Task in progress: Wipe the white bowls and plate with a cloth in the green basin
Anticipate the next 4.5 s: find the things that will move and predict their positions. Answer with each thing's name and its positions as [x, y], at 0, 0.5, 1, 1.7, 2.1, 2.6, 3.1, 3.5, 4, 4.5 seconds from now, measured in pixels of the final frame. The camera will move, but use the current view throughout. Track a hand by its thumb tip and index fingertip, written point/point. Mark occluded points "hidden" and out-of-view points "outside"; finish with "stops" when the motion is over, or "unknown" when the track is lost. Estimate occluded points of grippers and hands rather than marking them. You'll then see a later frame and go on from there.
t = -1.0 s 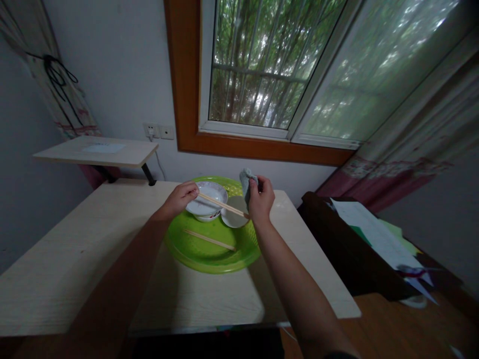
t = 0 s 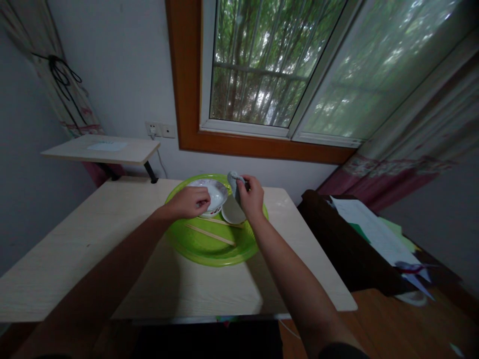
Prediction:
grey-blue cloth: [234, 183] [232, 184] [235, 182] [222, 187] [216, 199] [224, 200] [221, 187] [216, 200] [218, 202] [232, 193]
pair of wooden chopsticks: [212, 235] [218, 238] [221, 225] [209, 187] [209, 186] [191, 182] [213, 194] [211, 193] [200, 187] [192, 182]
left hand: [208, 204]/[207, 207] [213, 244]/[218, 241] [218, 230]/[216, 231] [208, 178]/[198, 173] [205, 178]/[203, 177] [176, 168]/[174, 172] [204, 182]/[202, 183] [207, 187]/[205, 188] [188, 174]/[186, 176] [176, 168]/[172, 174]
right hand: [240, 181]/[239, 179] [237, 182]/[237, 179] [241, 180]/[240, 177] [228, 188]/[228, 184] [216, 199]/[219, 191] [221, 197]/[221, 192] [226, 187]/[228, 185] [214, 200]/[213, 197] [217, 200]/[216, 199] [230, 186]/[229, 185]

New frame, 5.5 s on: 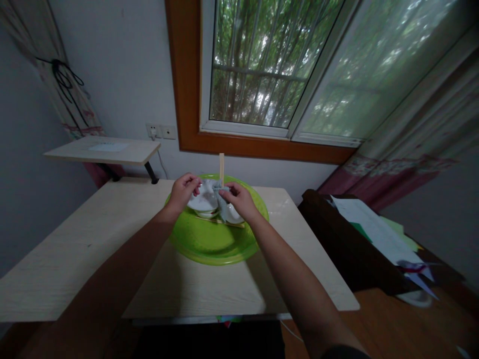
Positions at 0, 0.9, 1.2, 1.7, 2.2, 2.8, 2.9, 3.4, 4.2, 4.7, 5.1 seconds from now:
grey-blue cloth: [222, 198] [236, 184] [258, 181] [217, 189] [219, 190] [223, 191] [221, 193] [232, 188] [216, 197] [218, 193] [230, 190]
pair of wooden chopsticks: [222, 179] [230, 184] [228, 181] [212, 186] [210, 187] [208, 183] [207, 186] [195, 184] [205, 188] [198, 185] [196, 185]
left hand: [202, 180]/[201, 185] [214, 196]/[210, 200] [210, 191]/[207, 196] [208, 191]/[213, 192] [202, 184]/[204, 186] [197, 177]/[198, 180] [199, 177]/[202, 182] [183, 175]/[186, 179] [206, 180]/[201, 184] [186, 170]/[187, 179] [172, 169]/[175, 177]
right hand: [220, 193]/[222, 189] [243, 177]/[250, 174] [269, 176]/[274, 177] [218, 195]/[219, 186] [221, 195]/[219, 192] [225, 193]/[223, 191] [223, 195]/[221, 192] [232, 186]/[232, 187] [216, 201]/[214, 199] [218, 198]/[216, 197] [227, 188]/[227, 188]

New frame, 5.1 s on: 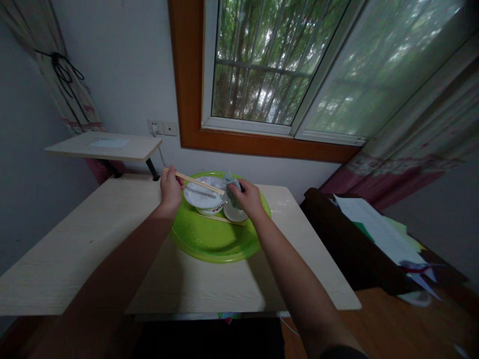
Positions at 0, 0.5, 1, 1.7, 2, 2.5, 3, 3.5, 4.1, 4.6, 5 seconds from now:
grey-blue cloth: [232, 187] [216, 193] [221, 190] [216, 193] [217, 194] [240, 187] [239, 187] [237, 188] [237, 189] [231, 192] [231, 193]
pair of wooden chopsticks: [198, 182] [207, 186] [194, 182] [207, 185] [199, 183] [204, 189] [218, 205] [217, 221] stops
left hand: [173, 166]/[177, 174] [207, 177]/[205, 183] [168, 165]/[176, 174] [194, 169]/[200, 177] [175, 164]/[183, 174] [178, 167]/[182, 175] [204, 181]/[203, 187] [200, 180]/[201, 187] [202, 184]/[204, 185] [194, 187]/[198, 181] [192, 186]/[195, 181]
right hand: [230, 186]/[229, 186] [217, 197]/[217, 199] [222, 192]/[225, 199] [217, 197]/[215, 193] [219, 195]/[218, 197] [238, 180]/[237, 183] [237, 181]/[237, 186] [235, 181]/[234, 185] [234, 184]/[233, 187] [230, 191]/[231, 195] [230, 192]/[232, 196]

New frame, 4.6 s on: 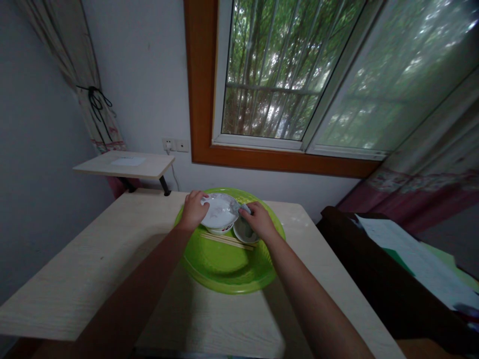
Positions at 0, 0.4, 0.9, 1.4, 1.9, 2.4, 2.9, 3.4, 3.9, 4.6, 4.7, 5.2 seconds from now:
grey-blue cloth: [242, 210] [242, 211] [241, 210] [247, 208] [253, 223] [248, 232] [249, 234] [252, 227] [253, 229] [250, 235] stops
white patterned plate: [219, 211] [219, 211] [219, 210] [220, 209] [219, 210] [220, 210] [220, 213] [221, 224] [214, 235] [217, 240] [220, 242] [225, 245]
left hand: [204, 204]/[208, 198] [202, 203]/[205, 198] [203, 204]/[206, 199] [205, 207]/[209, 202] [202, 213]/[210, 202] [197, 212]/[201, 196] [197, 209]/[199, 196] [202, 208]/[209, 201] [205, 212]/[212, 209] [214, 220]/[222, 217] [217, 223]/[225, 219] [225, 224]/[232, 222]
right hand: [241, 209]/[242, 213] [240, 211]/[243, 215] [241, 211]/[242, 214] [246, 207]/[247, 210] [255, 227]/[255, 227] [252, 240]/[252, 238] [251, 240]/[253, 238] [253, 234]/[254, 232] [253, 236]/[249, 226] [255, 216]/[254, 214] [257, 215]/[256, 211] [261, 219]/[260, 219]

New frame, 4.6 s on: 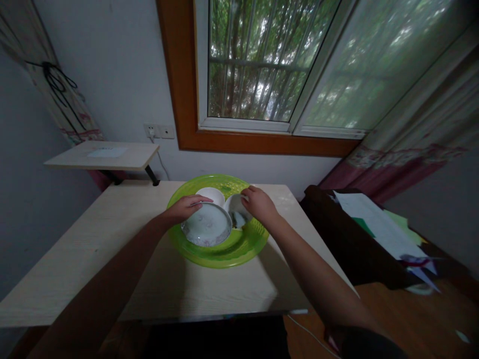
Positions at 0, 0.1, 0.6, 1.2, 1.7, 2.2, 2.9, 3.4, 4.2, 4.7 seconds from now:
small white bowl: [238, 210] [238, 210] [239, 211] [240, 212] [238, 194] [226, 188] [203, 183] [204, 186] [207, 189] [193, 181]
small white bowl: [210, 196] [210, 196] [210, 196] [210, 196] [210, 196] [210, 196] [210, 196] [215, 192] [223, 186] [224, 179]
left hand: [204, 206]/[212, 203] [207, 209]/[215, 204] [214, 209]/[221, 206] [207, 203]/[212, 202] [210, 203]/[213, 202] [209, 190]/[213, 187] [189, 179]/[195, 177] [191, 180]/[200, 180] [194, 182]/[202, 181] [180, 177]/[187, 173]
right hand: [243, 199]/[242, 197] [245, 198]/[244, 194] [249, 201]/[249, 201] [246, 199]/[245, 199] [250, 188]/[244, 177] [241, 186]/[236, 184] [226, 181]/[225, 189] [219, 202]/[222, 204] [231, 188]/[228, 191] [237, 183]/[233, 186]

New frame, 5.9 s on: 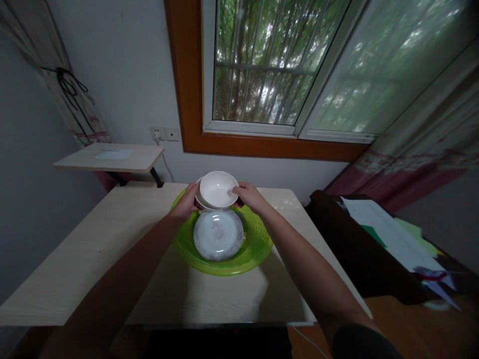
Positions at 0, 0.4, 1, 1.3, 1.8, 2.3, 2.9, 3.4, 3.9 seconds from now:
small white bowl: [219, 188] [212, 188] [210, 188] [206, 186] [204, 185] [204, 186] [202, 184] [205, 188] [208, 193]
small white bowl: [212, 206] [212, 206] [212, 206] [212, 206] [214, 205] [217, 203] [225, 191] [233, 181] [236, 174]
right hand: [233, 192]/[231, 194] [226, 192]/[222, 191] [224, 188]/[227, 188] [229, 180]/[226, 188] [224, 210]/[226, 212] [223, 211]/[224, 211] [236, 193]/[233, 193] [246, 185]/[241, 186] [245, 179]/[242, 181]

